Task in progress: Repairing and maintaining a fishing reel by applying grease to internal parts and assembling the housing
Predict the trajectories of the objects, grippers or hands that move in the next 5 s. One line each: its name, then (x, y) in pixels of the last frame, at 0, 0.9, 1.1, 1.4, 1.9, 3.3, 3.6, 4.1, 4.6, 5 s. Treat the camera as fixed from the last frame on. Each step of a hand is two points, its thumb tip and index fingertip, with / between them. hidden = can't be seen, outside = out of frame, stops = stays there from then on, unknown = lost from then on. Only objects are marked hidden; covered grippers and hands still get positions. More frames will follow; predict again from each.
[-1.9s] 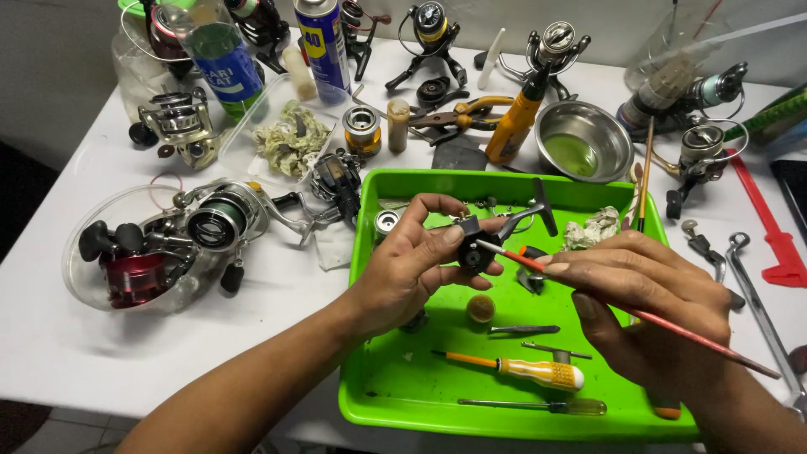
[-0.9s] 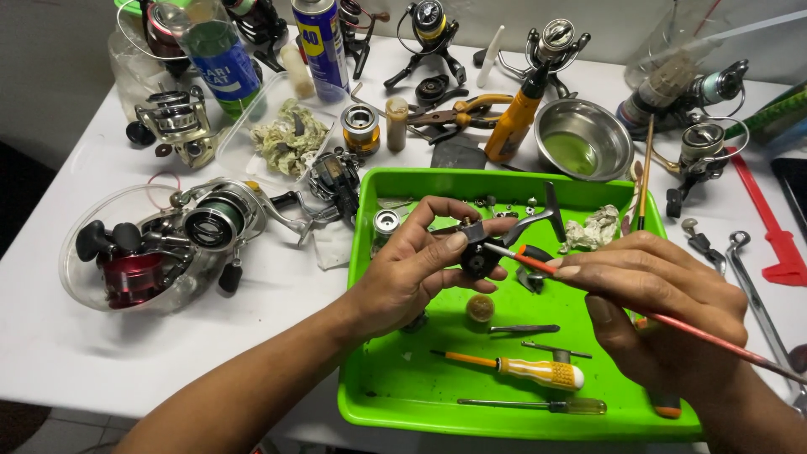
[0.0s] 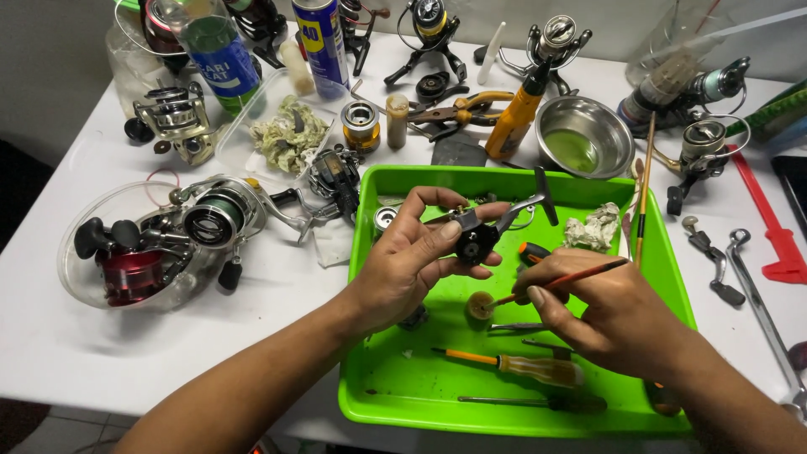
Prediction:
black fishing reel body: (483, 235) (485, 238) (483, 236) (484, 238) (482, 234) (511, 291) (516, 294) (511, 295) (523, 293) (502, 241)
red-handled paintbrush: (559, 282) (552, 286) (551, 286) (554, 283) (553, 284) (628, 235) (631, 238) (619, 241) (631, 239) (683, 234)
left hand: (454, 227)/(457, 211) (459, 236)/(464, 219) (456, 233)/(462, 213) (457, 233)/(469, 213) (454, 230)/(456, 210) (481, 272)/(483, 260) (488, 265)/(473, 269) (486, 265)/(481, 265) (497, 288)/(491, 269) (473, 243)/(461, 230)
right hand: (531, 295)/(518, 290) (527, 297)/(513, 292) (528, 297)/(512, 293) (531, 295)/(513, 294) (530, 292)/(514, 291) (567, 243)/(584, 223) (562, 241)/(579, 218) (559, 242)/(570, 226) (569, 232)/(574, 216) (702, 252)/(652, 214)

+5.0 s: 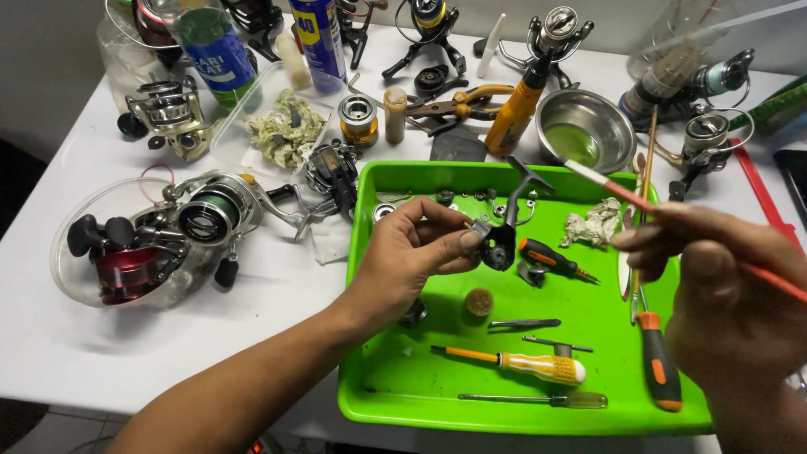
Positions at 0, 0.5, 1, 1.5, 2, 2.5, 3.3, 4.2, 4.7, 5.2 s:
black fishing reel body: (502, 237) (501, 236) (504, 237) (507, 242) (508, 244) (523, 273) (531, 302) (535, 302) (472, 197) (484, 209)
red-handled paintbrush: (687, 231) (648, 282) (650, 273) (654, 273) (654, 275) (637, 216) (602, 251) (605, 248) (602, 255) (555, 275)
left hand: (472, 240)/(460, 226) (473, 239)/(461, 227) (475, 243)/(463, 230) (477, 248)/(468, 231) (477, 248)/(468, 231) (493, 277)/(492, 255) (498, 280)/(483, 300) (510, 305)/(516, 292) (443, 211)/(441, 209) (454, 221)/(451, 218)
right hand: (706, 249)/(655, 210) (602, 269)/(570, 259) (610, 261)/(570, 250) (611, 260)/(575, 252) (620, 263)/(580, 262) (613, 205)/(587, 195) (565, 235)/(560, 270) (572, 231)/(564, 270) (581, 246)/(542, 271) (535, 273)/(523, 288)

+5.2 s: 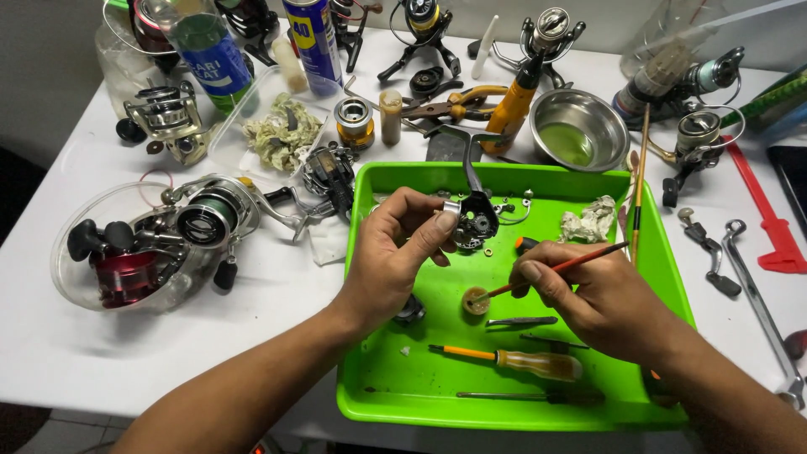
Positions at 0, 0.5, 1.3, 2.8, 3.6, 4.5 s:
black fishing reel body: (478, 208) (482, 211) (504, 240) (526, 293) (529, 300) (509, 243)
red-handled paintbrush: (550, 272) (587, 260) (649, 275) (605, 245) (602, 245) (621, 216)
left hand: (449, 220)/(446, 217) (454, 223)/(451, 219) (480, 254)/(473, 246) (497, 294)/(504, 282) (491, 278)/(476, 296) (471, 250)/(480, 233)
right hand: (529, 270)/(518, 286) (564, 250)/(544, 281) (658, 269)/(603, 268) (564, 231)/(567, 248) (566, 229)/(562, 255) (581, 226)/(582, 196)

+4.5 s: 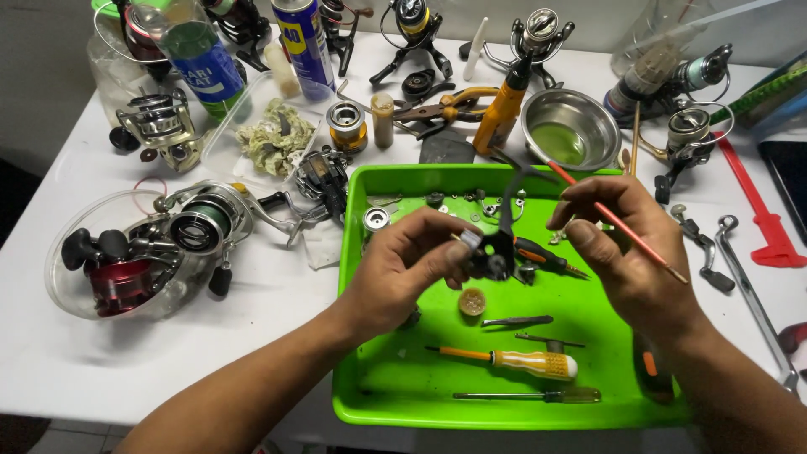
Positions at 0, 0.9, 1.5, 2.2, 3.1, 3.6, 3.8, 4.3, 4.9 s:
black fishing reel body: (499, 245) (476, 217) (494, 237) (500, 245) (502, 248) (510, 270) (519, 290) (534, 307) (527, 306)
red-handled paintbrush: (610, 216) (555, 273) (640, 273) (641, 267) (644, 283) (650, 215) (608, 242) (610, 251) (600, 253)
left hand: (462, 253)/(471, 236) (450, 230)/(453, 217) (465, 249)/(469, 234) (470, 259)/(479, 238) (472, 262)/(479, 239) (478, 278)/(492, 257) (489, 296)/(501, 277) (486, 281)/(468, 305) (487, 290)/(476, 307)
right hand: (571, 227)/(572, 197) (530, 275)/(509, 286) (648, 264)/(597, 264) (649, 256)/(594, 262) (638, 272)/(584, 277) (629, 206)/(611, 190) (570, 226)/(562, 234) (575, 224)/(568, 242) (564, 230)/(559, 247)

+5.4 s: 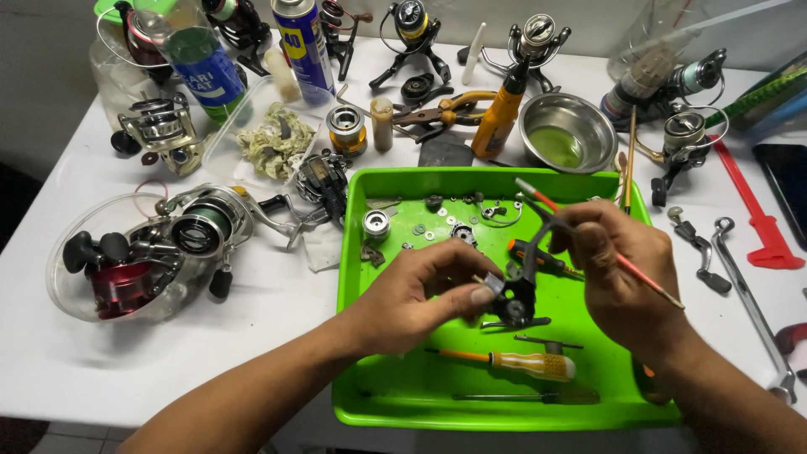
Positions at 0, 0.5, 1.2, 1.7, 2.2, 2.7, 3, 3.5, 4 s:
black fishing reel body: (518, 294) (466, 213) (477, 222) (488, 234) (495, 244) (496, 247) (497, 247) (501, 252) (512, 280)
red-handled paintbrush: (599, 242) (567, 265) (547, 281) (638, 275) (638, 277) (639, 279) (639, 277) (642, 277) (656, 227)
left hand: (489, 295)/(498, 283) (445, 229)/(443, 218) (456, 239)/(456, 228) (462, 247)/(466, 235) (469, 257)/(474, 241) (472, 262)/(475, 245) (473, 263)/(475, 247) (474, 266)/(479, 250) (486, 289)/(492, 272)
right hand: (584, 230)/(557, 229) (535, 267)/(517, 277) (517, 289)/(508, 292) (640, 268)/(580, 269) (622, 267)/(564, 269) (621, 270)/(565, 270) (624, 266)/(569, 271) (625, 266)/(567, 271) (636, 208)/(609, 194)

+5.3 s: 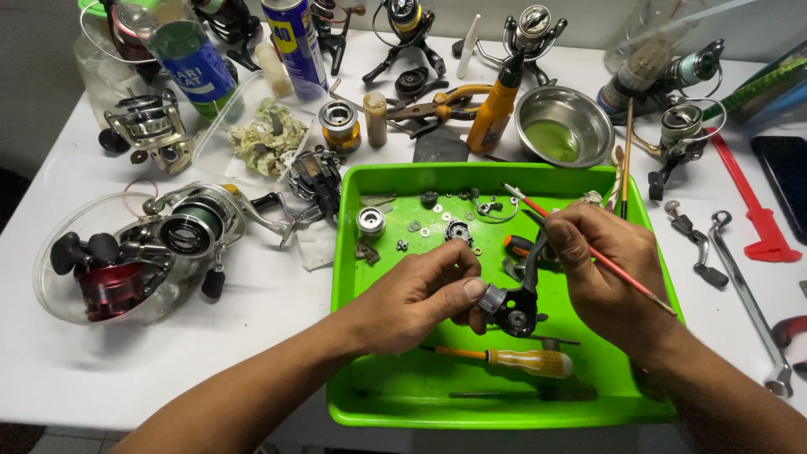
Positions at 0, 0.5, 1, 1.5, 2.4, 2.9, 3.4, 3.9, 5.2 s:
black fishing reel body: (518, 304) (457, 212) (458, 212) (463, 217) (490, 250) (492, 254) (494, 257) (497, 265) (512, 294)
red-handled paintbrush: (589, 250) (606, 229) (535, 272) (538, 275) (639, 269) (638, 274) (637, 276) (668, 239) (602, 249)
left hand: (480, 287)/(470, 295) (431, 220)/(430, 213) (433, 218)/(431, 216) (439, 222)/(437, 223) (465, 253)/(466, 248) (468, 256)/(467, 253) (471, 261)/(470, 252) (473, 267)/(473, 260) (476, 278)/(464, 282)
right hand: (555, 228)/(547, 246) (568, 216)/(560, 201) (506, 282)/(492, 284) (512, 284)/(495, 285) (597, 259)/(555, 262) (598, 270)/(555, 264) (598, 273)/(555, 272) (697, 244)/(611, 231) (561, 222)/(559, 238)

